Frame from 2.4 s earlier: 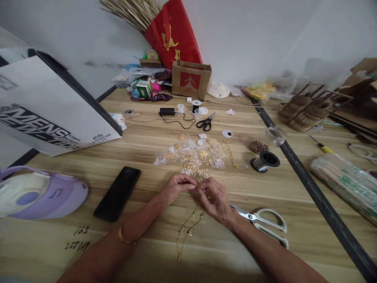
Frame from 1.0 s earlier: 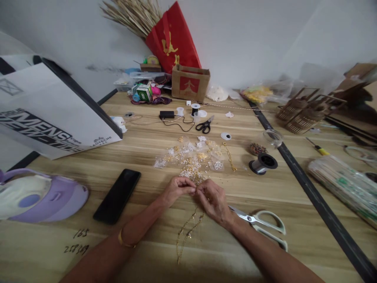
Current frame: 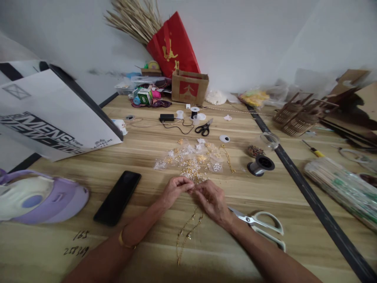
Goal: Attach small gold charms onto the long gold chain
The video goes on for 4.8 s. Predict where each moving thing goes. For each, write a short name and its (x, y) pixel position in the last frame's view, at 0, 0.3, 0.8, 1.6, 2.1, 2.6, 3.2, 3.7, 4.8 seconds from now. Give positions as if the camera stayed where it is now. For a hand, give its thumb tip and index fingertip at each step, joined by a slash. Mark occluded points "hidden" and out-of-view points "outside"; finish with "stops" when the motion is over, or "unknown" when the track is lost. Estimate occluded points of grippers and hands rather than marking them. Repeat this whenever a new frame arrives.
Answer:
left hand: (195, 185)/(192, 188) (198, 189)/(194, 191) (198, 190)/(195, 192) (197, 188)/(194, 191) (197, 189)/(194, 191) (196, 188)/(193, 190) (196, 189)/(194, 190) (196, 188)/(195, 192) (182, 171)/(180, 174)

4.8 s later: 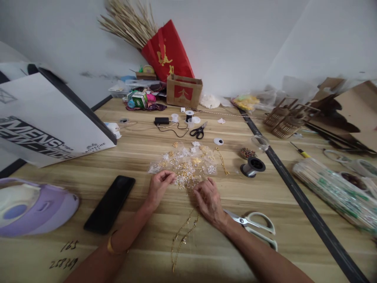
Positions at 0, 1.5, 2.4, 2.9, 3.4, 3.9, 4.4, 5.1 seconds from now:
left hand: (176, 175)/(175, 178) (189, 192)/(188, 196) (191, 190)/(189, 187) (192, 191)/(189, 189) stops

